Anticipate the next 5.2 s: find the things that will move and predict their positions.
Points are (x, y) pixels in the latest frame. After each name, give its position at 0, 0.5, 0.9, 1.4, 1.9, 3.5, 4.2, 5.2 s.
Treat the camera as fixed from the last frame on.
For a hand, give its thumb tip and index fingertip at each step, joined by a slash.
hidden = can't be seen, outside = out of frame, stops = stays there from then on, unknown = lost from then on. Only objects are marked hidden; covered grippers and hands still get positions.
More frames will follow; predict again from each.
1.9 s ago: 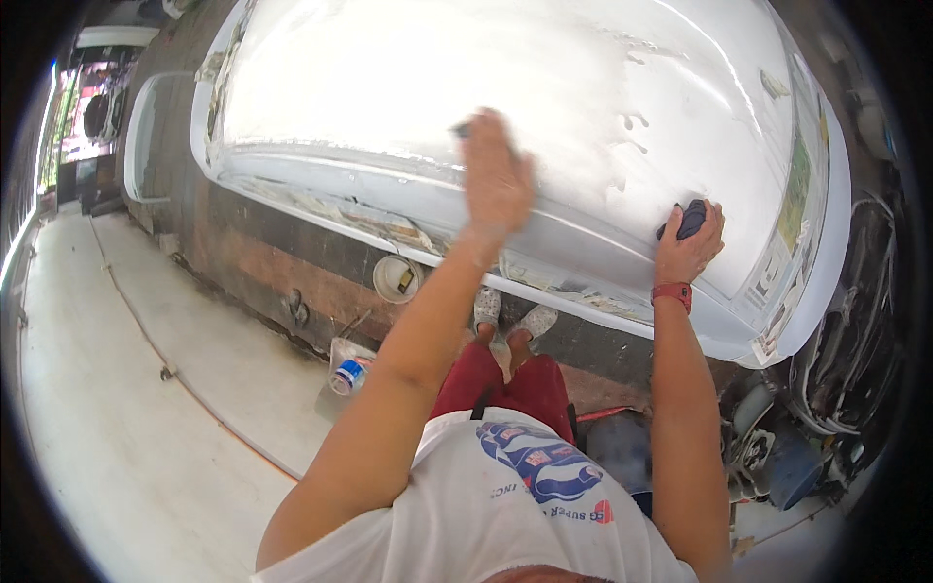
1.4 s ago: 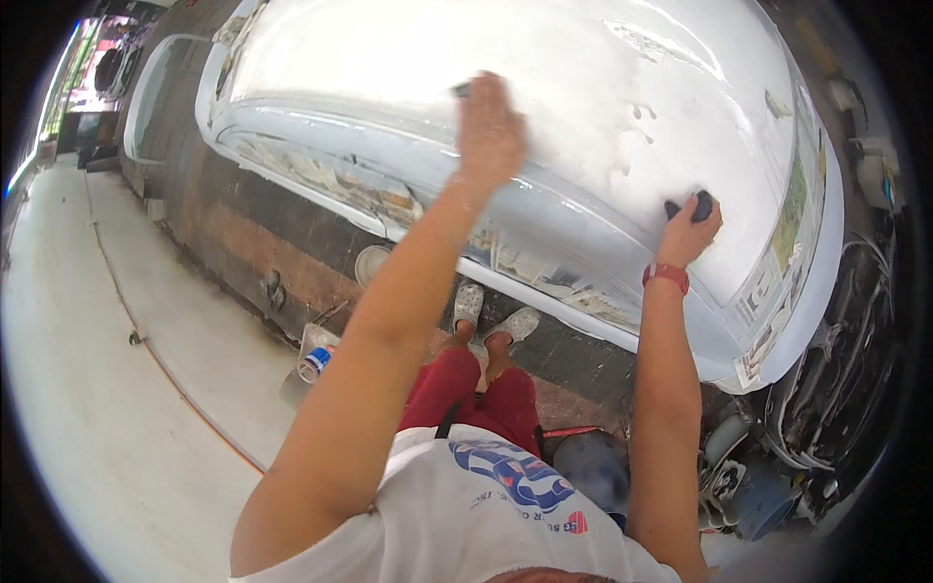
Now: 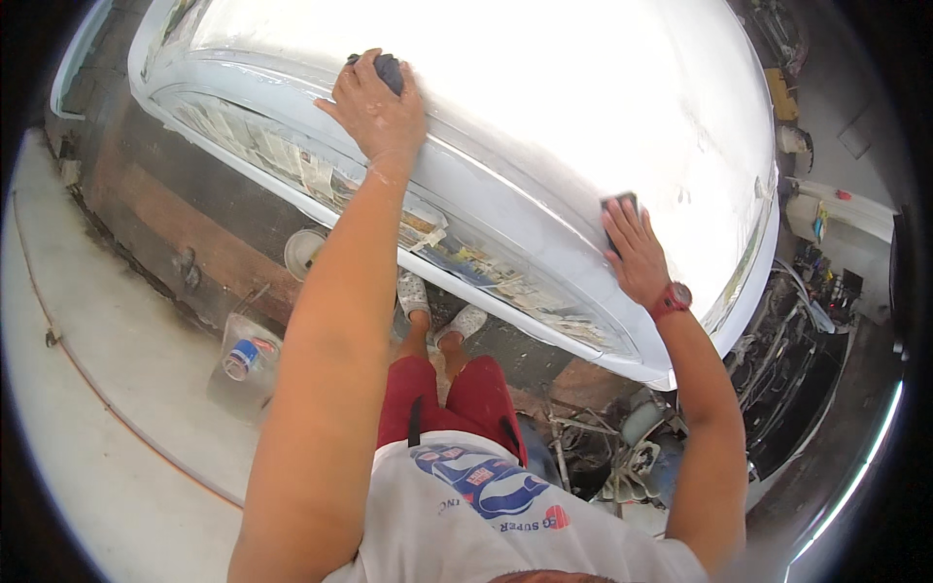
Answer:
black sandpaper block: (621, 219) (601, 176) (514, 128) (466, 106) (426, 86) (425, 80) (625, 184) (514, 59)
dark blue wet rag: (380, 71) (359, 77) (359, 78) (341, 90) (334, 99) (349, 88) (580, 127) (419, 75)
left hand: (405, 67)/(374, 52) (378, 71)/(354, 56) (376, 70)/(351, 59) (357, 74)/(328, 74) (348, 82)/(321, 87) (387, 64)/(330, 73) (581, 131)/(590, 114) (437, 83)/(428, 58)
right hand: (603, 240)/(597, 202) (595, 200)/(573, 167) (537, 166)/(504, 139) (502, 140)/(457, 120) (456, 112)/(412, 100) (444, 126)/(405, 106) (591, 196)/(626, 162) (470, 81)/(506, 43)

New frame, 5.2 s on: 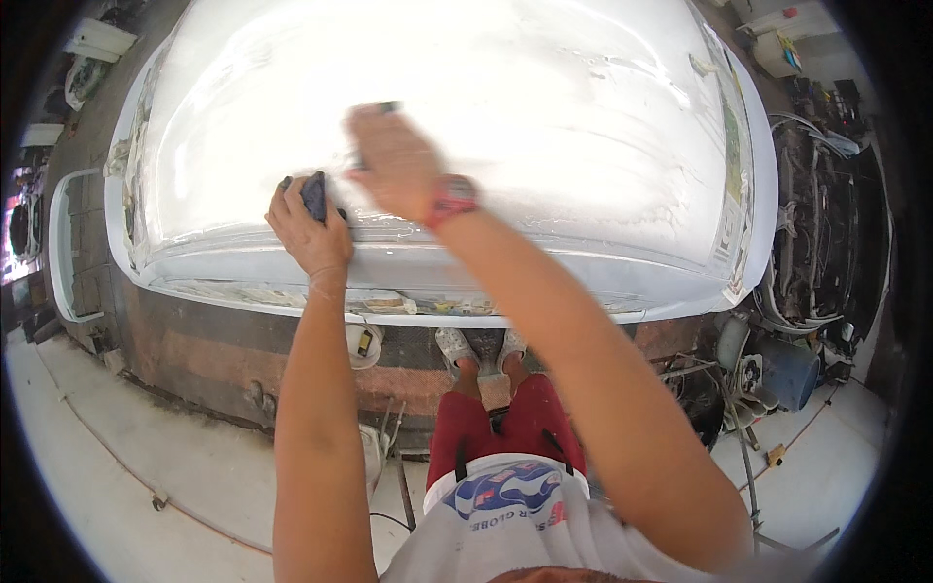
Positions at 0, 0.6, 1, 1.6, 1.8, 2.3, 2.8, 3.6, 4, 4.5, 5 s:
black sandpaper block: (375, 128) (367, 76) (519, 124) (467, 162) (611, 150) (470, 129) (511, 200) (559, 189) (540, 227) (545, 177) (647, 210)
dark blue wet rag: (311, 197) (317, 197) (319, 194) (318, 188) (320, 189) (312, 194) (312, 191) (321, 185) (443, 236) (647, 281) (709, 241)
left hand: (328, 192)/(308, 179) (330, 198)/(314, 180) (330, 195)/(314, 177) (329, 190)/(311, 174) (333, 187)/(315, 170) (326, 194)/(307, 180) (323, 187)/(301, 173) (338, 176)/(312, 157) (441, 184)/(460, 198) (557, 180)/(542, 142) (641, 234)/(662, 205)
right hand: (352, 174)/(359, 119) (338, 112)/(354, 64) (477, 140)/(518, 103) (422, 193)/(453, 141) (579, 160)/(608, 128) (430, 167)/(459, 112) (477, 220)/(514, 180) (517, 194)/(557, 168) (571, 208)/(553, 202) (658, 266)/(641, 250) (706, 225)/(701, 231)

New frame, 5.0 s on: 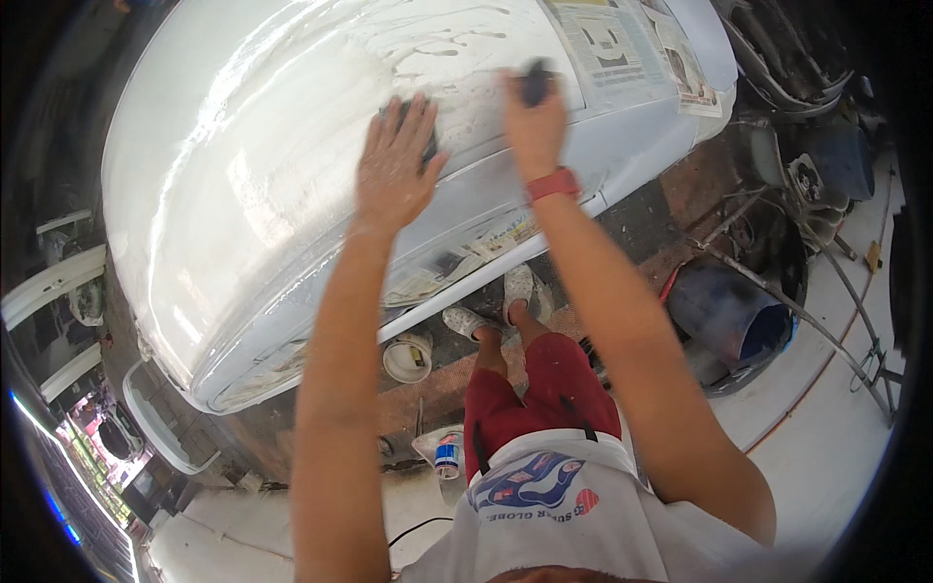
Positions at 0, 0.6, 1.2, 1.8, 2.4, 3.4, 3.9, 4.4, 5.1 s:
black sandpaper block: (410, 130) (527, 81) (515, 104) (455, 97) (413, 106) (332, 113) (386, 165) (376, 187) (403, 65)
dark blue wet rag: (535, 83) (603, 91) (609, 97) (604, 91) (500, 76) (565, 70) stops
left hand: (430, 154)/(423, 109) (529, 117)/(547, 91) (521, 142)/(543, 119) (468, 122)/(473, 88) (440, 137)/(430, 97) (367, 126)/(342, 91) (399, 208)/(419, 172) (382, 222)/(404, 197) (426, 87)/(434, 50)
right hand: (503, 73)/(519, 80) (590, 81)/(612, 85) (599, 87)/(619, 86) (591, 83)/(602, 74) (484, 67)/(488, 78) (551, 70)/(572, 59) stops

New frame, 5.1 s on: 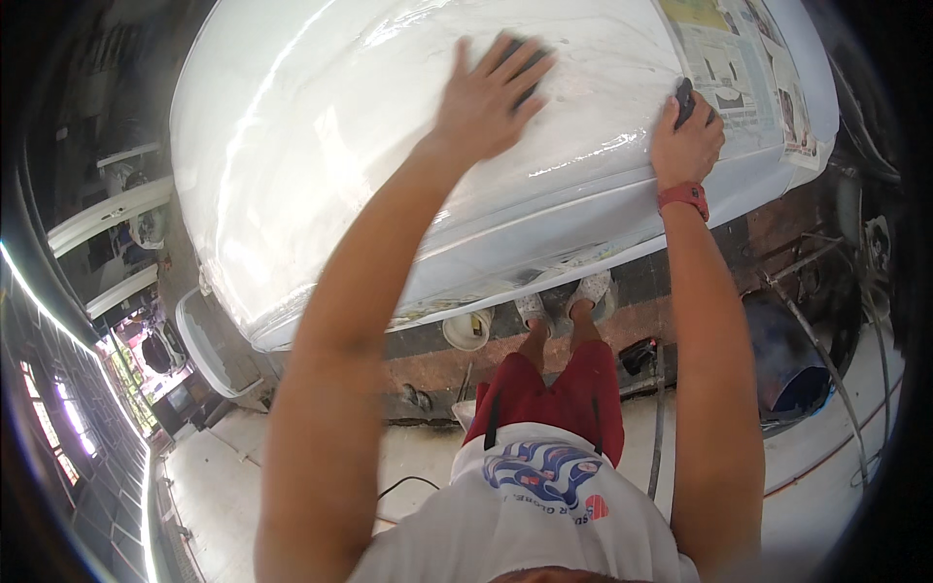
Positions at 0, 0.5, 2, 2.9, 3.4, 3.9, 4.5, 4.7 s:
black sandpaper block: (516, 67) (338, 73) (254, 120) (304, 182) (338, 222) (430, 25) outside outside
dark blue wet rag: (684, 103) (679, 103) (676, 104) (505, 117) (638, 94) (645, 97) (647, 112) (628, 107)
left hand: (539, 97)/(551, 57) (367, 75)/(347, 52) (284, 86)/(259, 82) (563, 178)/(553, 132) (370, 232)/(340, 203) (452, 43)/(426, 12) (563, 17)/outside outside
right hand: (670, 101)/(694, 95) (667, 100)/(691, 93) (665, 98)/(688, 89) (478, 104)/(501, 106) (608, 87)/(648, 68) (616, 97)/(652, 71) (623, 110)/(653, 83) (604, 109)/(633, 78)

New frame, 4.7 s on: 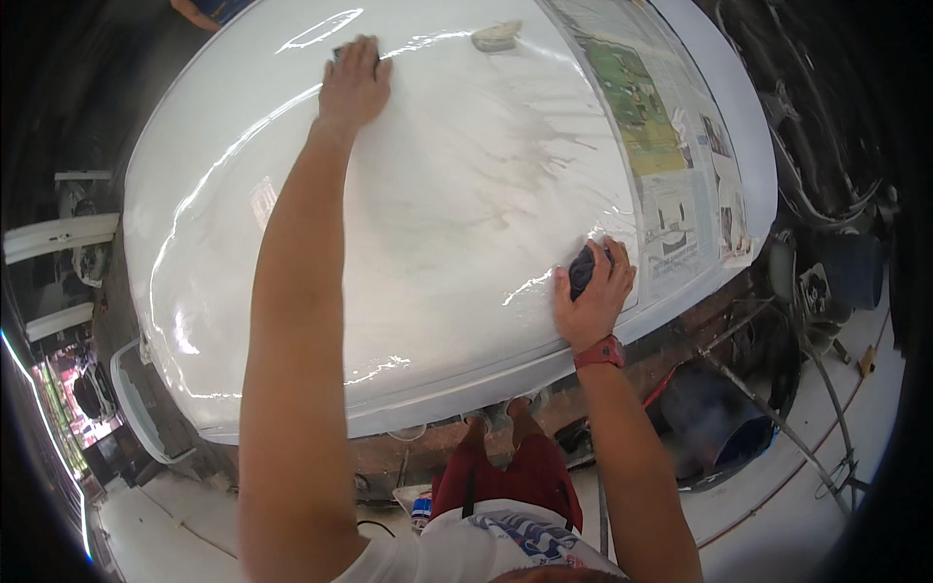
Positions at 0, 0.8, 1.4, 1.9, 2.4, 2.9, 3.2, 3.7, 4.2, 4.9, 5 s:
black sandpaper block: (356, 58) (529, 110) (549, 111) (540, 150) (575, 124) (603, 176) (534, 267) (602, 222) (577, 195) (542, 138) (552, 139)
dark blue wet rag: (585, 270) (587, 272) (586, 273) (589, 273) (587, 270) (602, 252) (597, 260) (442, 314) (372, 334) (371, 356) (373, 354)
left hand: (395, 65)/(381, 38) (554, 136)/(549, 94) (576, 140)/(568, 99) (565, 182)/(562, 138) (585, 147)/(591, 110) (608, 216)/(622, 185) (536, 283)/(543, 251) (470, 342)/(468, 309) (418, 354)/(400, 323) (420, 374)/(404, 344) (421, 374)/(405, 344)
right hand: (562, 270)/(593, 241) (561, 274)/(591, 246) (563, 270)/(590, 245) (566, 273)/(594, 246) (567, 275)/(587, 247) (590, 255)/(626, 230) (579, 258)/(602, 236) (592, 222)/(605, 199) (549, 209)/(566, 165) (529, 135)/(531, 99) (534, 142)/(535, 104)

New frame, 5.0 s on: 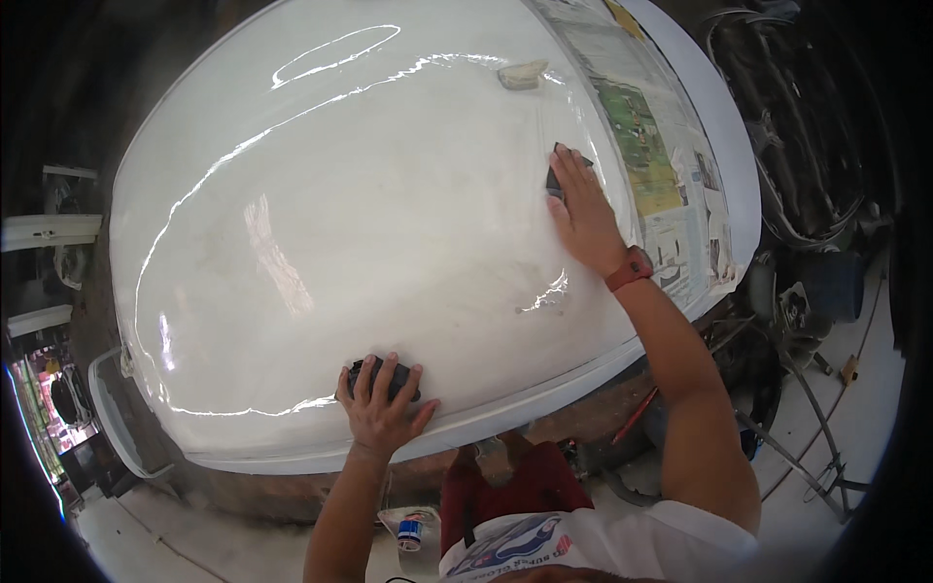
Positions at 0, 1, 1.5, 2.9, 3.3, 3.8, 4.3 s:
black sandpaper block: (567, 172) (611, 230) (620, 255) (618, 326) (615, 287) (589, 306) (529, 328)
dark blue wet rag: (383, 380) (382, 366) (392, 360) (414, 367) stops
left hand: (431, 400)/(417, 371) (424, 387)/(409, 355) (420, 371)/(409, 340) (440, 378)/(433, 354) stops
right hand: (550, 174)/(554, 136) (583, 234)/(611, 205) (596, 251)/(624, 228) (598, 317)/(628, 299) (596, 291)/(622, 263) (564, 307)/(593, 272) (509, 327)/(531, 285)

